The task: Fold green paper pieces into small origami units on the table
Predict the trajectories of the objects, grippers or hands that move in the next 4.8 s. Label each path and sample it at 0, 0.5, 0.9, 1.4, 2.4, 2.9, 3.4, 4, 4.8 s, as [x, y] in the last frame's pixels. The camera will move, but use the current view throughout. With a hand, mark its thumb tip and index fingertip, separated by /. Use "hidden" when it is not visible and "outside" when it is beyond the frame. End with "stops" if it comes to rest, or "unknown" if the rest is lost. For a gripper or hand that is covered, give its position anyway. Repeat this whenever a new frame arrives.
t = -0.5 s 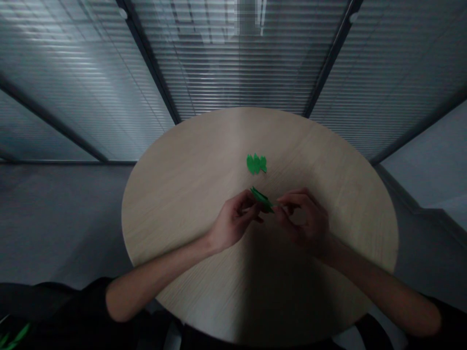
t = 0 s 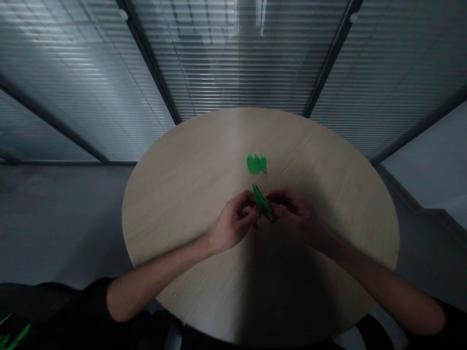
right hand: [269, 205]/[267, 203] [267, 210]/[271, 207] [267, 211]/[273, 205] [265, 211]/[265, 209] [267, 214]/[268, 216] [267, 215]/[269, 216] [271, 216]/[268, 216] [277, 216]/[264, 208] [273, 214]/[274, 212]

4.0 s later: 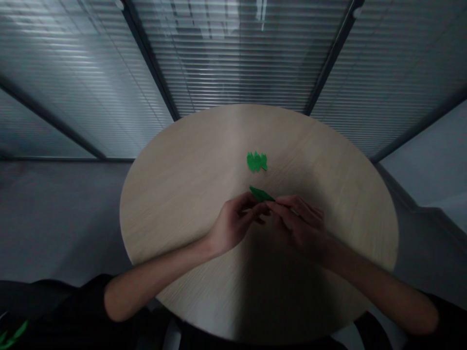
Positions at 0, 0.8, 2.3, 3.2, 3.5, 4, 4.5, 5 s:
green folded origami paper: [261, 195] [261, 200] [266, 200] [269, 201] [271, 202] [267, 204] [264, 207] [263, 210]
left hand: [267, 206]/[267, 209] [270, 211]/[269, 212] [266, 209]/[266, 212] [269, 215]/[271, 219] [269, 216]/[271, 219] [266, 207]/[263, 208] [266, 205]/[260, 209] [267, 207]/[259, 215]
right hand: [277, 215]/[264, 206] [273, 212]/[274, 211] [268, 205]/[268, 208] [265, 207]/[266, 210] [265, 208]/[266, 212] [262, 211]/[263, 216] [260, 213]/[259, 228] [260, 217]/[259, 230]

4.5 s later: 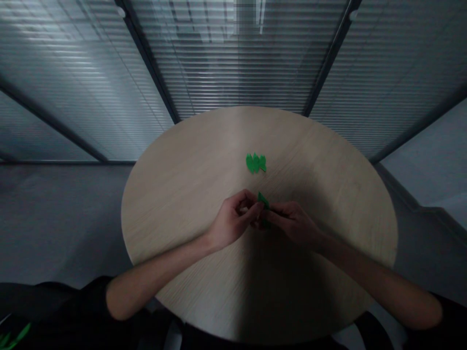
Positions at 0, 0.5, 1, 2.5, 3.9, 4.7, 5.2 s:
right hand: [259, 213]/[259, 228] [259, 217]/[259, 230] [259, 215]/[259, 228] [258, 211]/[259, 223] [264, 204]/[264, 215] [266, 204]/[269, 216] [267, 204]/[269, 215]

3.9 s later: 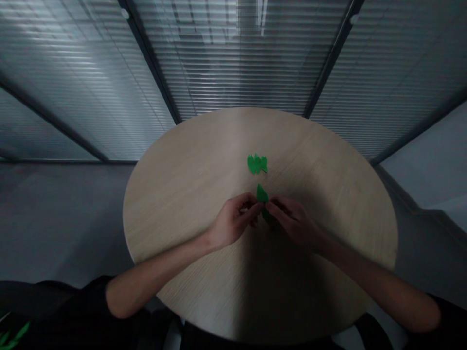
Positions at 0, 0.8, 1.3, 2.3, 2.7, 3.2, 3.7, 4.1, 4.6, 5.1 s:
left hand: [265, 206]/[262, 212] [266, 209]/[264, 216] [268, 213]/[266, 217] [266, 206]/[263, 214] [264, 206]/[262, 213] [263, 206]/[259, 205] [263, 207]/[258, 202] [263, 206]/[258, 205] [258, 218]/[263, 215] [259, 214]/[267, 205]

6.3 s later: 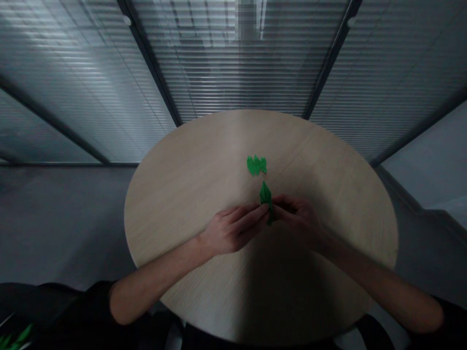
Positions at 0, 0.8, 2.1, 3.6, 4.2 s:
left hand: [262, 226]/[270, 212] [260, 226]/[274, 209] [262, 206]/[259, 205] [265, 205]/[262, 211] [263, 197]/[259, 208]

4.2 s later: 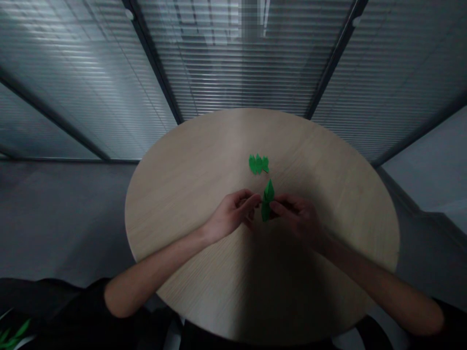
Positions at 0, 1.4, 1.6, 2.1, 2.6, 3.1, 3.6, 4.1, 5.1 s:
left hand: [265, 197]/[261, 208] [265, 200]/[264, 207] [264, 201]/[263, 208] [263, 201]/[257, 209] [267, 204]/[260, 213] [267, 203]/[258, 213] [267, 204]/[262, 211] [267, 205]/[261, 214] [265, 213]/[267, 199]
right hand: [270, 204]/[266, 207] [267, 207]/[263, 211] [267, 207]/[262, 212] [264, 210]/[261, 215] [261, 215]/[261, 223] [259, 217]/[260, 224] [265, 209]/[264, 221] [266, 207]/[266, 216] [268, 207]/[267, 210]

